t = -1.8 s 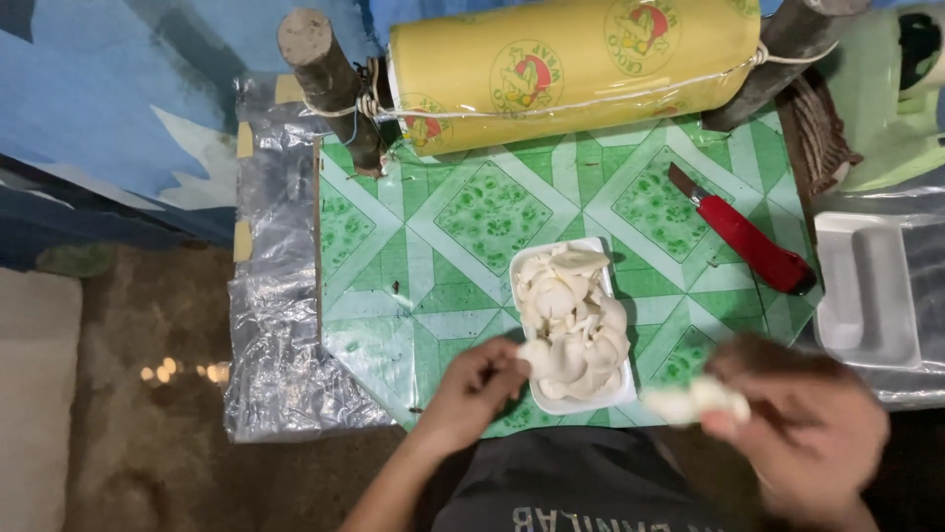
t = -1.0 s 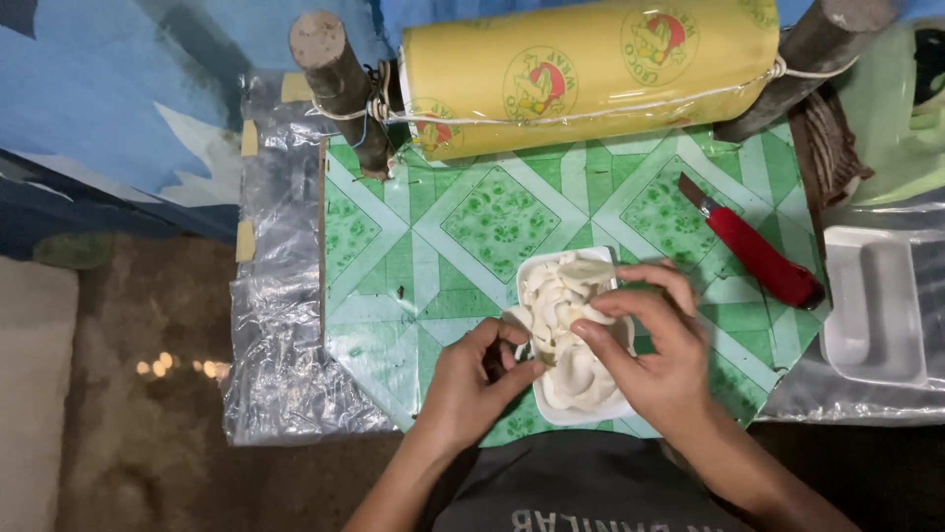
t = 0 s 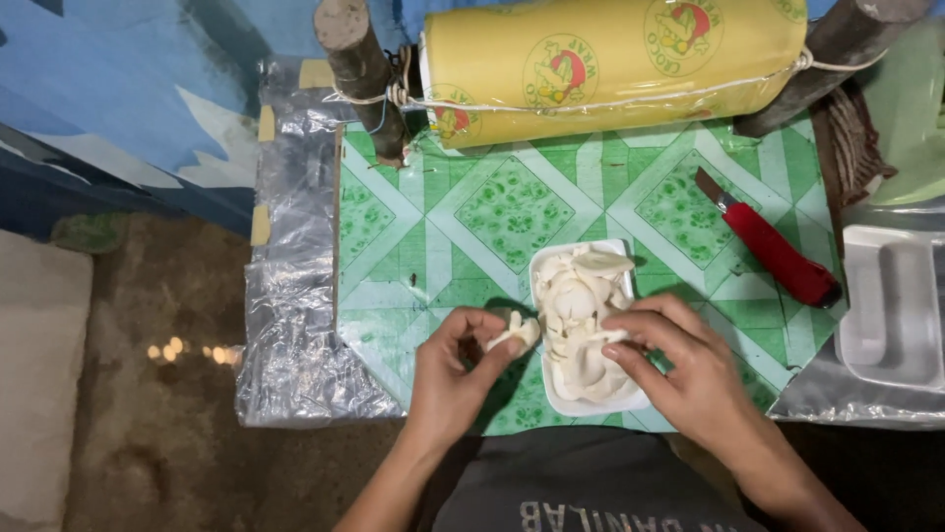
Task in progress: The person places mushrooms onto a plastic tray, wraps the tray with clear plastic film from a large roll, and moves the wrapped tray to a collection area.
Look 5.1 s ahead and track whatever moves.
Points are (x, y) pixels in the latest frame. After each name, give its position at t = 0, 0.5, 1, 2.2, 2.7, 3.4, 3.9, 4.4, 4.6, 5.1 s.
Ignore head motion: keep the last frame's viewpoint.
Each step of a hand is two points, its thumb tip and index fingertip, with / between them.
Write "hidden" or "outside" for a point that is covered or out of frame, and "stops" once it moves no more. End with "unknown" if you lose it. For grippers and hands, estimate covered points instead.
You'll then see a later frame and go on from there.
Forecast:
white oyster mushroom cluster: (588, 355) (688, 347) (595, 353) hidden (615, 371) stops
small white mushroom piece: (515, 332) (493, 324) hidden (628, 366) hidden hidden hidden hidden hidden hidden
left hand: (517, 342)/(503, 332) (596, 364)/(588, 352) (516, 313)/(524, 317) (621, 344)/(616, 335) (609, 341)/(611, 327) (602, 383)/(564, 313) (528, 346)/(529, 295) (514, 323)/(532, 267) (525, 322)/(553, 258) (562, 334)/(574, 263)
right hand: (613, 353)/(607, 323) (718, 332)/(717, 309) (599, 342)/(601, 326) (638, 388)/(649, 360) (662, 379)/(665, 352) (624, 389)/(630, 345) (630, 324)/(633, 305) (667, 297)/(654, 256) (620, 291)/(601, 242) (597, 313)/(581, 280)

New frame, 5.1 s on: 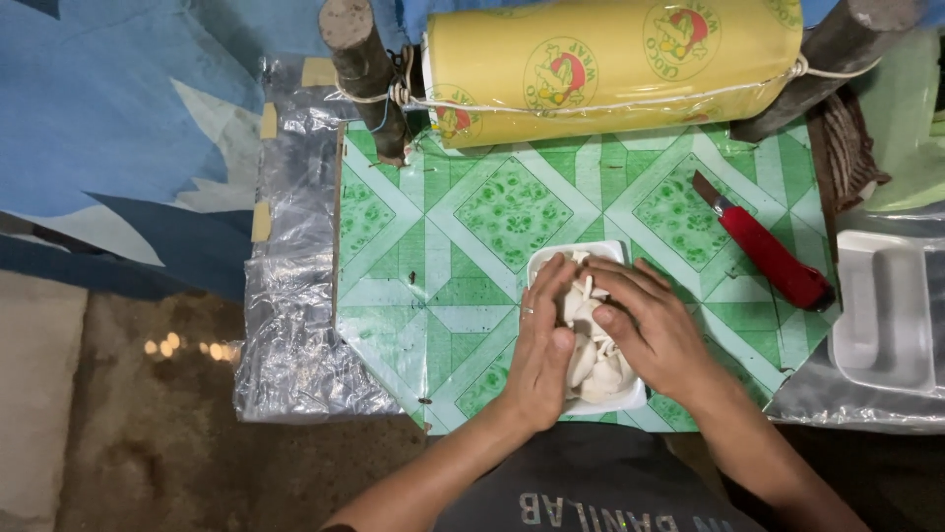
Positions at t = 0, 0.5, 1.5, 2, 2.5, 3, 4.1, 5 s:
left hand: (562, 328)/(575, 259) (531, 317)/(530, 315) (548, 305)/(547, 284) (549, 286)/(543, 282) (548, 290)/(549, 284) (540, 328)/(561, 247) (488, 278)/(532, 234) (563, 303)/(586, 238)
right hand: (596, 310)/(581, 277) (655, 285)/(605, 247) (656, 287)/(615, 253) (634, 305)/(602, 260) (658, 294)/(601, 253) (704, 337)/(659, 251) (730, 306)/(662, 240) (624, 285)/(610, 257)

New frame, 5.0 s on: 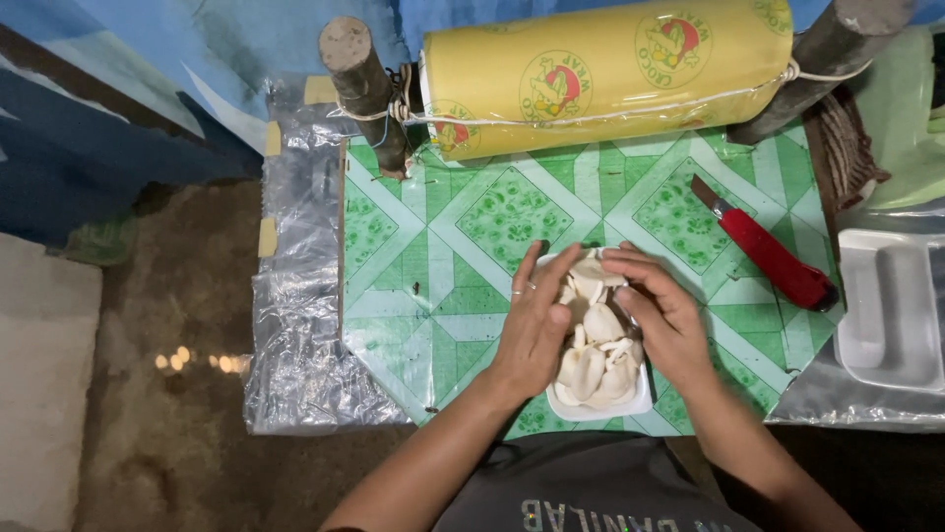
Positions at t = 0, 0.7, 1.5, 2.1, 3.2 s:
round white mushroom cap: (598, 269) (652, 242) (643, 291) (646, 340) (599, 346)
left hand: (559, 310)/(581, 245) (538, 298)/(572, 250) (527, 283)/(569, 266) (538, 340)/(590, 289) (533, 317)/(562, 285)
right hand: (621, 290)/(607, 262) (670, 260)/(670, 248) (698, 323)/(686, 295) (664, 364)/(674, 345) (616, 359)/(624, 335)

